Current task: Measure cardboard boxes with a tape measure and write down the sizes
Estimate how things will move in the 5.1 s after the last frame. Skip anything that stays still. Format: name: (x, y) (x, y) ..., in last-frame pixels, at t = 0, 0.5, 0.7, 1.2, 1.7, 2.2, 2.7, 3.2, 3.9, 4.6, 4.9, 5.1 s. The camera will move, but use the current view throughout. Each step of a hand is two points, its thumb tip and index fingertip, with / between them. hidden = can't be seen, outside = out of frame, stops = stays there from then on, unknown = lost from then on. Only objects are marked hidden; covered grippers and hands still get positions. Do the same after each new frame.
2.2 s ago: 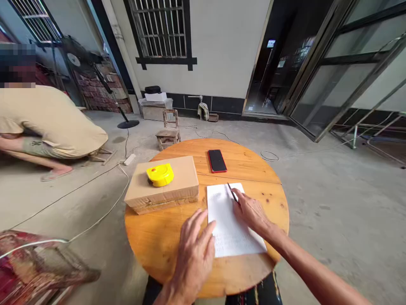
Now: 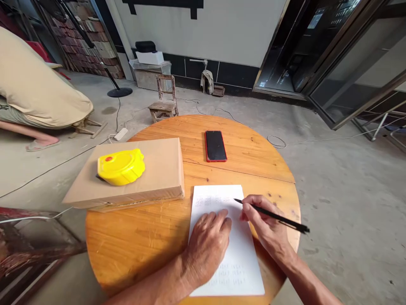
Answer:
black pen: (272, 216) (256, 211) stops
right hand: (247, 204)/(245, 209) (235, 202)/(233, 207) stops

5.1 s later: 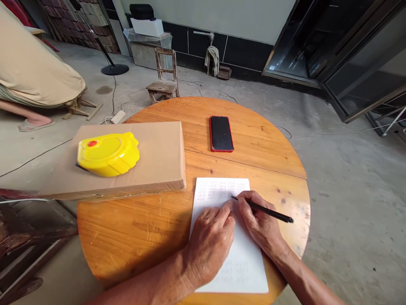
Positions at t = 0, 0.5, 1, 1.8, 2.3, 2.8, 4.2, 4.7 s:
black pen: (263, 209) (264, 209) (265, 209) (270, 206) (266, 206) (270, 207) (246, 215) (246, 214)
left hand: (227, 223)/(235, 220) (226, 222)/(236, 219) (226, 222)/(236, 220) (227, 222)/(236, 217) (226, 222)/(235, 221) (227, 222)/(236, 218) (218, 281)/(233, 257) (231, 295)/(235, 265)
right hand: (242, 199)/(239, 203) (243, 200)/(240, 206) (244, 198)/(241, 203) (248, 196)/(246, 202) (246, 197)/(243, 203) (247, 197)/(245, 204) (259, 225)/(242, 208) (257, 220)/(246, 206)

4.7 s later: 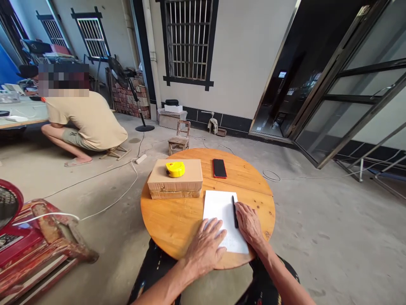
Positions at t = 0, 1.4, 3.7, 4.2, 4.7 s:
brown cardboard box: (176, 179) (176, 179) (176, 179) (176, 179) (181, 191)
left hand: (226, 249)/(228, 233) (148, 208)/(146, 195) unknown
right hand: (240, 211)/(234, 206) (239, 188)/(240, 186) unknown

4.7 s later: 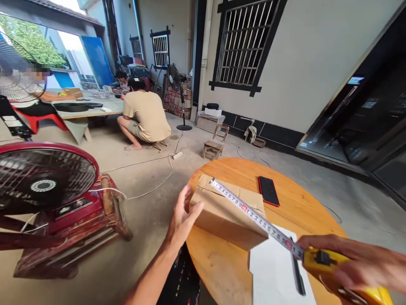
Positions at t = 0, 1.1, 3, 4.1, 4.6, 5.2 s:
yellow tape measure: hidden (299, 220) (299, 258) (252, 278) (259, 290) (262, 285)
brown cardboard box: (228, 212) (230, 211) (226, 200) (226, 203) (227, 204) (224, 198)
left hand: (200, 202)/(190, 185) (203, 197)/(200, 184) (209, 213)/(194, 193) (200, 215)/(201, 198) (200, 213)/(198, 194) (202, 210)/(200, 203)

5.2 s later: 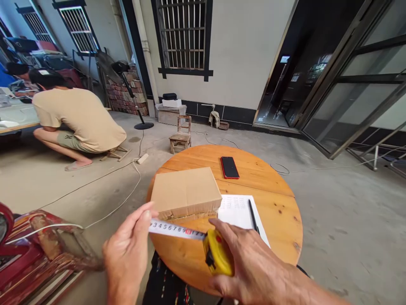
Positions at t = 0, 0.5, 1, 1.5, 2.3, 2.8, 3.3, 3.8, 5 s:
black pen: (254, 218) (254, 218) (257, 221) (322, 223) (274, 209) (271, 207) (270, 209) (272, 208) (274, 202)
yellow tape measure: (218, 252) (187, 182) (185, 177) stops
left hand: (149, 212)/(151, 204) (176, 212)/(168, 194) (201, 229)/(207, 212) (249, 233)/(255, 228) (249, 227)/(253, 220) stops
right hand: (217, 286)/(207, 228) (184, 194)/(182, 175) (268, 222)/(257, 225) (304, 214)/(290, 212) (259, 206)/(256, 208) (256, 205)/(253, 208) (255, 206)/(252, 209) (257, 205)/(254, 208) (259, 200)/(259, 204)

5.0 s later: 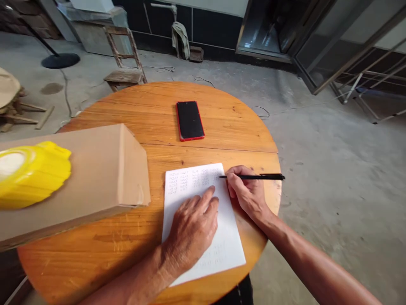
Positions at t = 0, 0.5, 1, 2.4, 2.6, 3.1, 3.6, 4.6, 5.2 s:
black pen: (252, 177) (351, 180) hidden (247, 185) (246, 186) (246, 186) (247, 187) (250, 187) (254, 186)
left hand: (212, 210)/(218, 202) outside/(289, 281) outside (213, 204)/(216, 193) (214, 204)/(216, 191) stops
right hand: (229, 174)/(228, 180) (327, 159)/(322, 166) unknown

